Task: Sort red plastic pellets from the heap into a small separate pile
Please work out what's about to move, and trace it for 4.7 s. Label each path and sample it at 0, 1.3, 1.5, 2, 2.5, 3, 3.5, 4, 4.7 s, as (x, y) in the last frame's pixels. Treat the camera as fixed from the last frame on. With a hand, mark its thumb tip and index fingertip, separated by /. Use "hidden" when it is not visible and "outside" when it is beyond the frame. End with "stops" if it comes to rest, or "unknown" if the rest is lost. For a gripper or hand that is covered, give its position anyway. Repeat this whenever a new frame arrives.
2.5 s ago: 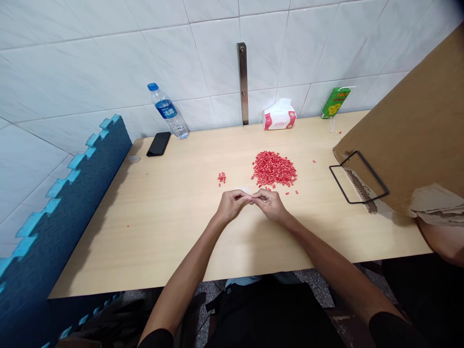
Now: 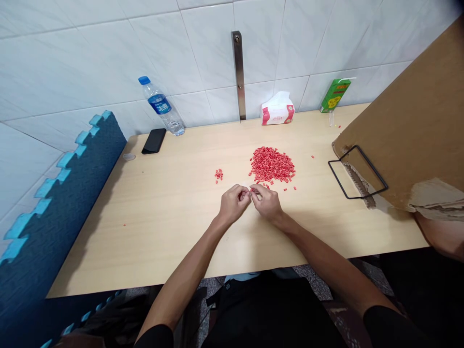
small red plastic pellet: (250, 190) (251, 190) (253, 191) (253, 191) (253, 193) (253, 192) (252, 191) (234, 181) hidden
left hand: (247, 194)/(249, 195) (249, 194)/(250, 196) (252, 194)/(252, 193) (253, 194)/(253, 194) (253, 194)/(253, 194) (253, 194)/(253, 195) (253, 194)/(252, 191) (233, 182)/(235, 181) (215, 175)/(212, 167)
right hand: (252, 193)/(248, 189) (253, 189)/(255, 195) (254, 187)/(254, 194) (254, 188)/(254, 195) (254, 189)/(253, 195) (253, 189)/(253, 195) (253, 189)/(253, 195) (262, 183)/(257, 186) (259, 186)/(257, 185)

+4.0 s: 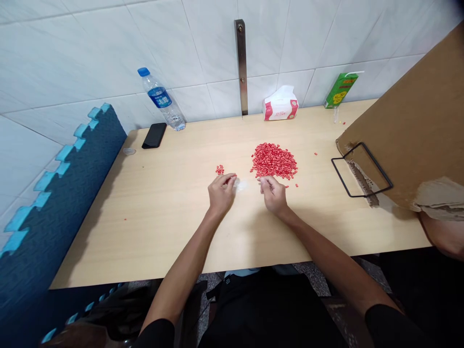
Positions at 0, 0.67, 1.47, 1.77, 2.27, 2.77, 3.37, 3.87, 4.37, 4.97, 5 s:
small red plastic pellet: hidden hidden hidden hidden hidden (257, 178) (246, 189) (248, 189) stops
left hand: (234, 178)/(236, 177) (216, 171)/(212, 163) (220, 161)/(222, 158) (225, 165)/(225, 162) (243, 192)/(243, 189) (240, 187)/(240, 188) (245, 189)/(246, 191) (247, 190)/(249, 193) (247, 191)/(252, 189) (246, 189)/(246, 184) (246, 189)/(246, 185)
right hand: (263, 180)/(258, 182) (261, 182)/(258, 181) (260, 182)/(258, 180) (259, 181)/(258, 182) (259, 180)/(260, 182) (260, 180)/(256, 181) (249, 191)/(244, 189) (249, 191)/(245, 191) (251, 189)/(249, 192) (253, 187)/(250, 189) (253, 187)/(250, 189)

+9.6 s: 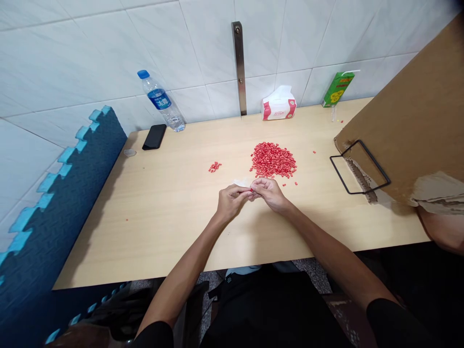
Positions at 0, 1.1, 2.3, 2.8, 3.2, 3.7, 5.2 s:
small red plastic pellet: (252, 190) (211, 168) hidden hidden hidden hidden hidden
small red plastic pellet: hidden hidden hidden (260, 175) (249, 183) (247, 186) (248, 188)
left hand: (251, 192)/(251, 191) (212, 169)/(212, 167) (245, 188)/(247, 188) (237, 183)/(239, 184) (238, 185)/(240, 187) (245, 188)/(246, 189) (244, 190)/(245, 192)
right hand: (252, 186)/(252, 188) (268, 174)/(267, 172) (268, 172)/(268, 175) (263, 175)/(260, 174) (251, 186)/(247, 184) (249, 188)/(246, 189) (248, 191)/(250, 187)

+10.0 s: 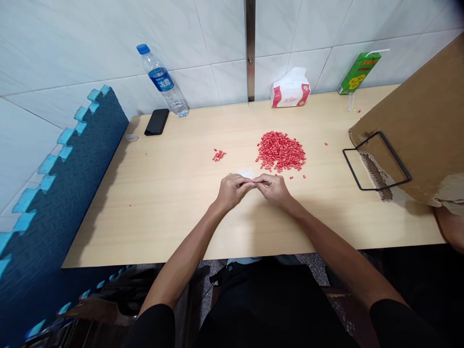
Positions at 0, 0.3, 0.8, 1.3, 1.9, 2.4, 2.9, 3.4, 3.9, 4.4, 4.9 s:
small red plastic pellet: (254, 181) (254, 181) (254, 181) (255, 179) (213, 154) hidden hidden hidden hidden hidden hidden
small red plastic pellet: hidden hidden hidden hidden hidden hidden (263, 167) (252, 178) stops
left hand: (256, 185)/(254, 184) (256, 185)/(254, 184) (256, 185)/(254, 184) (254, 183)/(254, 182) (213, 154)/(212, 155) (242, 180)/(241, 173) (245, 180)/(245, 179) (251, 179)/(252, 178) (250, 180)/(250, 177) stops
right hand: (255, 184)/(251, 183) (254, 184)/(251, 183) (254, 184)/(251, 184) (256, 185)/(252, 177) (265, 169)/(266, 170) (266, 167)/(267, 169) (265, 169)/(263, 169) (252, 182)/(248, 180) (251, 183)/(248, 182) (252, 184)/(249, 180) (254, 181)/(250, 178)

